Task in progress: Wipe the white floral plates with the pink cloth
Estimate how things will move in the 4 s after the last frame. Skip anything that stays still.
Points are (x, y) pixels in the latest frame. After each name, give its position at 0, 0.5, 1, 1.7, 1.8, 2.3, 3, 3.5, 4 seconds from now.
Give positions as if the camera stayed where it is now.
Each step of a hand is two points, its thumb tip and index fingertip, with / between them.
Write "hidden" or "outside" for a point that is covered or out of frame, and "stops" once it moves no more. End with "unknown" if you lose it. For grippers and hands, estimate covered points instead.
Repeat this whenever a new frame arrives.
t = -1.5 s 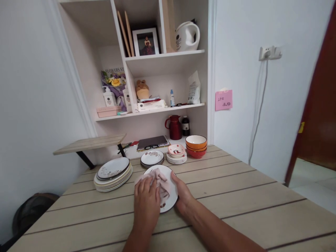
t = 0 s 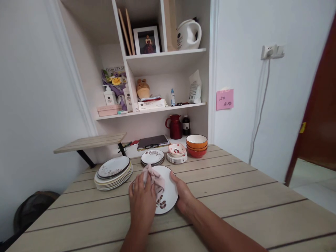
pink cloth: (154, 178) (168, 186) (160, 182) (160, 184) (167, 186) (150, 178) (138, 182) (141, 179) (141, 180)
small white floral plate: (161, 189) (158, 191) (163, 183) (164, 183) (161, 184) (163, 186) (158, 165) (157, 160) (153, 160)
left hand: (150, 186)/(151, 176) (163, 192)/(168, 181) (162, 191)/(166, 187) (164, 193)/(165, 180) (168, 196)/(170, 182) (149, 183)/(144, 175) (136, 181)/(137, 181) (139, 182)/(141, 183) (138, 180)/(140, 180)
right hand: (169, 171)/(160, 177) (168, 174)/(161, 177) (173, 171)/(163, 176) (174, 171)/(165, 175) (171, 172)/(164, 177) (170, 173)/(165, 176) (162, 161)/(164, 158) (161, 158)/(161, 154) (155, 161)/(156, 163)

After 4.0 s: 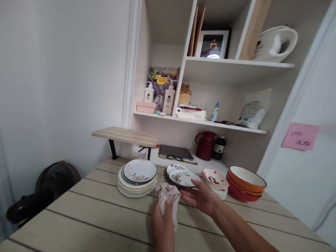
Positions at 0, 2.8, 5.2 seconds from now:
pink cloth: (169, 198) (171, 199) (171, 206)
medium white floral plate: (140, 171) (148, 170) (209, 209)
left hand: (167, 199)/(166, 197) (175, 203)/(172, 198) (180, 205)/(170, 192)
right hand: (189, 181)/(187, 182) (158, 164)/(158, 166) (226, 209)/(209, 199)

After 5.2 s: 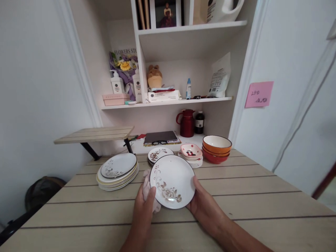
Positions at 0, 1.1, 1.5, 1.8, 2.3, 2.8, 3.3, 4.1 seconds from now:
pink cloth: (148, 189) (147, 188) (149, 187) (147, 188) (144, 186) (173, 190) (175, 185) (178, 179)
medium white floral plate: (173, 182) (173, 186) (176, 188) (175, 189) (172, 194) (175, 189) (172, 193) (174, 190)
left hand: (154, 185)/(148, 176) (153, 187)/(148, 176) (154, 186)/(150, 176) (154, 187)/(150, 176) (145, 197)/(140, 184) (162, 200)/(164, 185) unknown
right hand: (192, 177)/(183, 172) (195, 175)/(177, 174) (189, 183)/(175, 181) (191, 178)/(174, 180) (188, 181)/(173, 184) (188, 179)/(173, 181) (189, 177)/(173, 182) (188, 175)/(174, 178)

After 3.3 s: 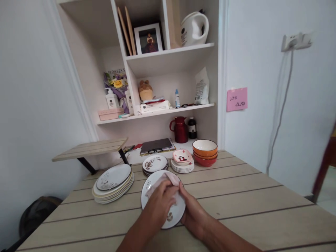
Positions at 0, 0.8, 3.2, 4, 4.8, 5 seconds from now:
pink cloth: (166, 191) (170, 186) hidden (151, 195) (158, 198) (159, 201)
medium white floral plate: (163, 200) (165, 196) (175, 188) (171, 191) (177, 183) (174, 186)
right hand: (178, 182)/(164, 189) (178, 181)/(166, 185) (180, 181)/(178, 178) (177, 183)/(173, 182) (184, 178)/(180, 176) (181, 181)/(178, 175)

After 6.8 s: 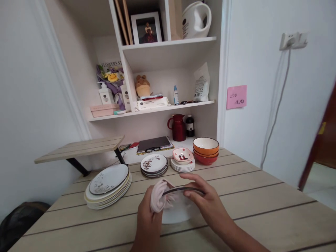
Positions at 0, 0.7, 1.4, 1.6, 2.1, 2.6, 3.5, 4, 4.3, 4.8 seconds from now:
pink cloth: (160, 195) (154, 191) (167, 204) (176, 212) (173, 205) (163, 196) (153, 194) (171, 208) (167, 206) (150, 192)
medium white floral plate: (180, 203) (180, 199) (179, 195) (184, 209) (185, 201) (179, 205) (177, 191) (184, 205) (182, 201) (180, 192)
left hand: (166, 196)/(164, 185) (159, 190)/(154, 180) (161, 210)/(163, 193) (172, 215)/(180, 200) (167, 212)/(172, 194) (161, 202)/(158, 186) (153, 190)/(152, 184) (163, 214)/(169, 198) (164, 211)/(166, 192) (155, 193)/(152, 182)
right hand: (184, 190)/(181, 177) (191, 180)/(191, 171) (189, 189)/(182, 181) (187, 201)/(175, 196) (184, 203)/(178, 195) (183, 195)/(182, 184) (190, 179)/(185, 171) (184, 199)/(177, 196) (184, 197)/(180, 201) (188, 187)/(184, 181)

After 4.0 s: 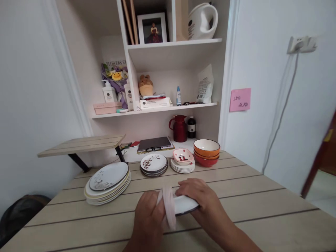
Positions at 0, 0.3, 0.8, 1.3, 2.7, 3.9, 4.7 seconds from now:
pink cloth: (169, 206) (165, 205) (148, 190) (152, 195) (154, 198) (147, 191) (147, 192)
medium white floral plate: (181, 204) (180, 200) (178, 192) (175, 186) (179, 190) (174, 201) (174, 189)
left hand: (161, 212)/(167, 197) (161, 209)/(164, 191) (153, 191)/(151, 181) (151, 190)/(149, 183) (154, 187)/(151, 180) (148, 193)/(146, 179) (146, 190)/(144, 182)
right hand: (181, 199)/(175, 195) (181, 197)/(178, 200) (187, 187)/(182, 181) (184, 185)/(179, 176) (190, 182)/(183, 172) (182, 198)/(175, 195) (185, 189)/(184, 173)

